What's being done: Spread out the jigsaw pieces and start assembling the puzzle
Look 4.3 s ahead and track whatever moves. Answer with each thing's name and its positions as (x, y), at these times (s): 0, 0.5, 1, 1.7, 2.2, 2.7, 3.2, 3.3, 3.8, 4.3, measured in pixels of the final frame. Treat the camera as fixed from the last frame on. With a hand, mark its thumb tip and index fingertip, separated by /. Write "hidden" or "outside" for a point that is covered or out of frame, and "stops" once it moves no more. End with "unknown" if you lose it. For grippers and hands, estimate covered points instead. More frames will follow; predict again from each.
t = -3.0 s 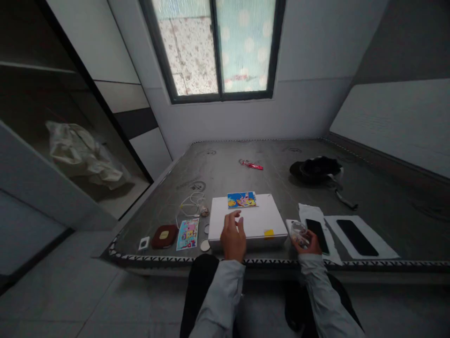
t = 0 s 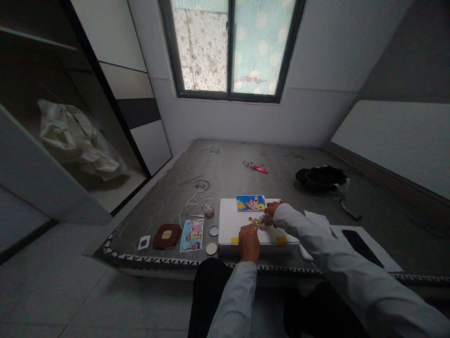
clear plastic jar: (266, 220) (271, 219) (265, 220) (266, 220) (270, 216) (274, 214) (280, 208) (281, 208) (305, 208) (296, 209)
right hand: (276, 228)/(265, 216) (284, 227)/(269, 215) (274, 219)/(263, 214) (269, 217)/(263, 215) (270, 216)/(267, 210) (285, 220)/(271, 209) (283, 221)/(279, 206) (286, 221)/(279, 208) (301, 208)/(304, 200) (289, 214)/(295, 206)

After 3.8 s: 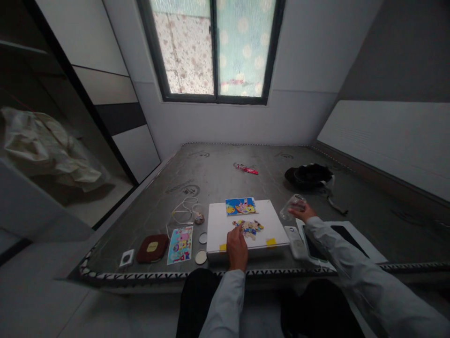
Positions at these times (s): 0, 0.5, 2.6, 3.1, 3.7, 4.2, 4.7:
clear plastic jar: (292, 207) (285, 209) (282, 215) stops
left hand: (240, 233)/(243, 224) (242, 230)/(243, 223) (191, 237)/(194, 230) (208, 238)/(203, 229) (208, 236)/(204, 228) (206, 239)/(200, 228) (200, 224)/(201, 220)
right hand: (288, 208)/(292, 200) (279, 214)/(285, 206) unknown

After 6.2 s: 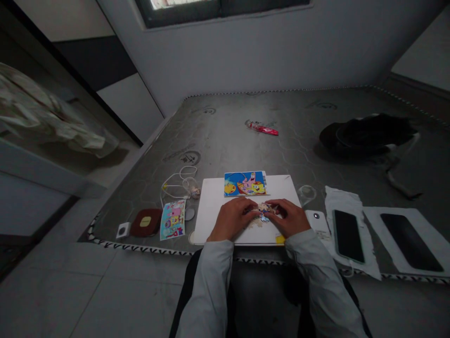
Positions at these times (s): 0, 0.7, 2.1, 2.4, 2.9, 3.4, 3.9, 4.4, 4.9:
blue jigsaw piece: hidden hidden (276, 203) (279, 202) (291, 201) (289, 204) stops
left hand: (258, 214)/(257, 207) (262, 212)/(261, 207) (259, 205)/(258, 204) stops
right hand: (265, 213)/(265, 204) (270, 209)/(270, 201) (279, 203)/(277, 200) (283, 201)/(282, 198) (294, 201)/(290, 199) (292, 204)/(293, 198) (297, 206)/(287, 202) (292, 206)/(288, 201) (323, 218)/(333, 215)

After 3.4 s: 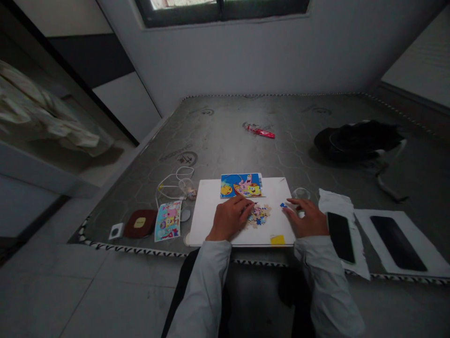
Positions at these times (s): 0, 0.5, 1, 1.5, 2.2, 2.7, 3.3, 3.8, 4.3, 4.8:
white power bank: hidden hidden hidden (312, 234) (312, 225) (321, 229) (320, 228) (319, 231) (314, 234) (315, 234)
right hand: (286, 206)/(287, 200) (291, 207)/(282, 204) (286, 208)/(282, 203) (316, 220)/(325, 217) (305, 233)/(321, 228) (321, 233)/(320, 231) (319, 232)/(326, 229) (321, 233)/(322, 230) (324, 235)/(323, 231) (325, 238)/(332, 233)

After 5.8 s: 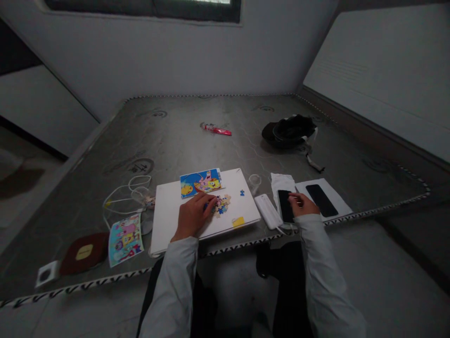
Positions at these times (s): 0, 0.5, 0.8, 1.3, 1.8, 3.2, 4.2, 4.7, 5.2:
blue jigsaw piece: hidden hidden (225, 199) (240, 198) (244, 205) hidden hidden hidden hidden
multicoloured jigsaw piece: hidden hidden hidden hidden hidden hidden (222, 202) (225, 199) (230, 195)
right hand: (290, 196)/(288, 195) (230, 207)/(229, 204) (226, 201)/(226, 201) (243, 197)/(243, 200) (248, 204)/(250, 207) (239, 200)/(236, 200) (228, 202)/(227, 201) (231, 199)/(232, 198) (236, 197)/(237, 196)

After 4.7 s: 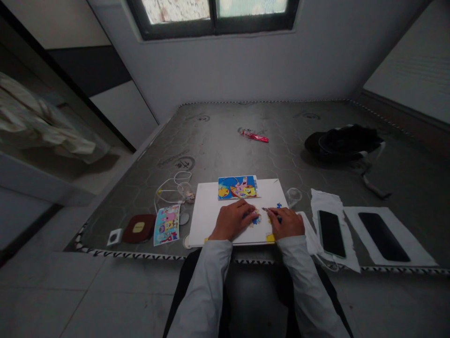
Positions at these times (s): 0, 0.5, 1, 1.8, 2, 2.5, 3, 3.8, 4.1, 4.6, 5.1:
right hand: (269, 211)/(269, 210) (275, 209)/(275, 209) (276, 208)/(278, 210) (285, 212)/(286, 216) (286, 211)/(288, 215) (281, 208)/(281, 211) (277, 209)/(279, 212) (264, 213)/(265, 215) (265, 213)/(265, 215) (267, 217)/(268, 221) (271, 217)/(273, 221)

